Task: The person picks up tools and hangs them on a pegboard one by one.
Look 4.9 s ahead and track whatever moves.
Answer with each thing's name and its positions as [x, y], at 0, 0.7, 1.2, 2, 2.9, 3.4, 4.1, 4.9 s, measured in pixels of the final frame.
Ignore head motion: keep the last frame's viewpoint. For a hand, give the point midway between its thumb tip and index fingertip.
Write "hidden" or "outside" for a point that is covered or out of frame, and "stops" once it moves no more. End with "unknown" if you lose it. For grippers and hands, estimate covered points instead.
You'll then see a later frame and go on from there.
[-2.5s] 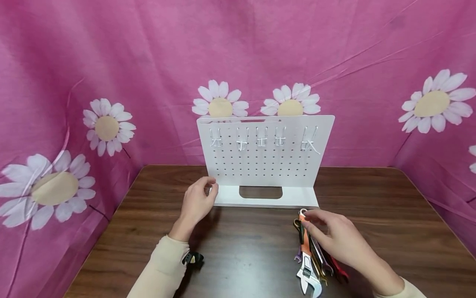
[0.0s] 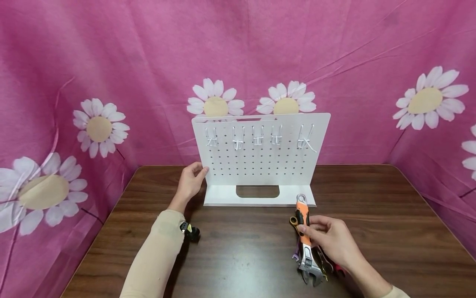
adjustable wrench with orange and black handle: [306, 240] [287, 223] [268, 206] [241, 192] [216, 175] [211, 174] [215, 168] [216, 162]
right hand: [307, 228] [292, 212] [273, 199] [243, 188] [216, 169] [211, 166] [216, 160] [218, 161]

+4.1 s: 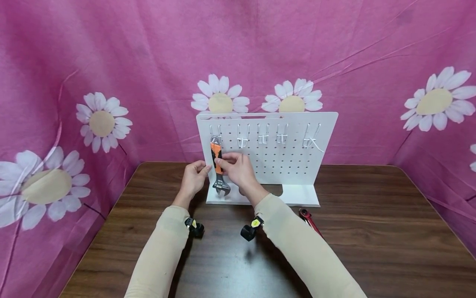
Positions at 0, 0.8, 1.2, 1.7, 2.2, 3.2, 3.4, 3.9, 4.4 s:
right hand: [220, 158] [222, 159] [230, 161] [244, 167] [258, 173] [291, 196] [299, 203] [316, 217] [325, 230]

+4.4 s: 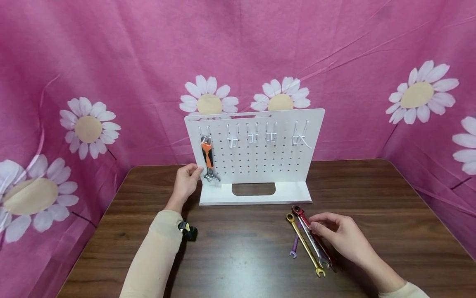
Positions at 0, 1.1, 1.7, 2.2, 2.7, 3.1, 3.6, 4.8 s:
red combination wrench: [315, 237] [317, 236] [324, 230] [315, 220] [301, 211] [289, 206] [273, 198] [242, 182]
right hand: [317, 225] [315, 232] [322, 226] [314, 215] [303, 208] [290, 203] [276, 195] [245, 179]

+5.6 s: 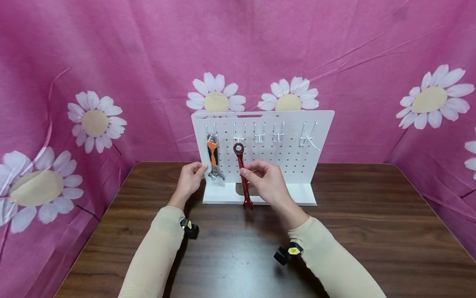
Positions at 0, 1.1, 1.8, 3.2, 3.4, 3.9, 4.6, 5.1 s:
red combination wrench: [244, 175] [242, 162] [240, 158] stops
right hand: [246, 171] [245, 158] [252, 161] [290, 190] [297, 196] [314, 217] [323, 238] [321, 242]

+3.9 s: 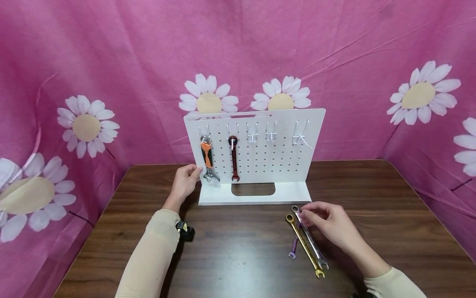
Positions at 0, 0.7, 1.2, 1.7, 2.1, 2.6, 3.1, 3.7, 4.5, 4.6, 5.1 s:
silver combination wrench: [309, 237] [309, 237] [310, 237] [315, 240] [317, 234] [311, 228] [305, 218] [292, 203] [275, 190] [272, 187] [262, 176]
right hand: [308, 215] [318, 235] [316, 240] [321, 241] [321, 235] [316, 230] [310, 218] [296, 206] [280, 191] [278, 189] [266, 178]

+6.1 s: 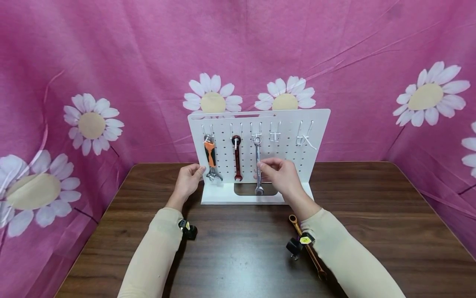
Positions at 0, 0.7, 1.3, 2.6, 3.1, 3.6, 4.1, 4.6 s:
silver combination wrench: [258, 166] [258, 154] stops
right hand: [263, 165] [266, 158] [273, 163] [299, 199] [308, 216] [315, 230] [319, 239] [314, 248]

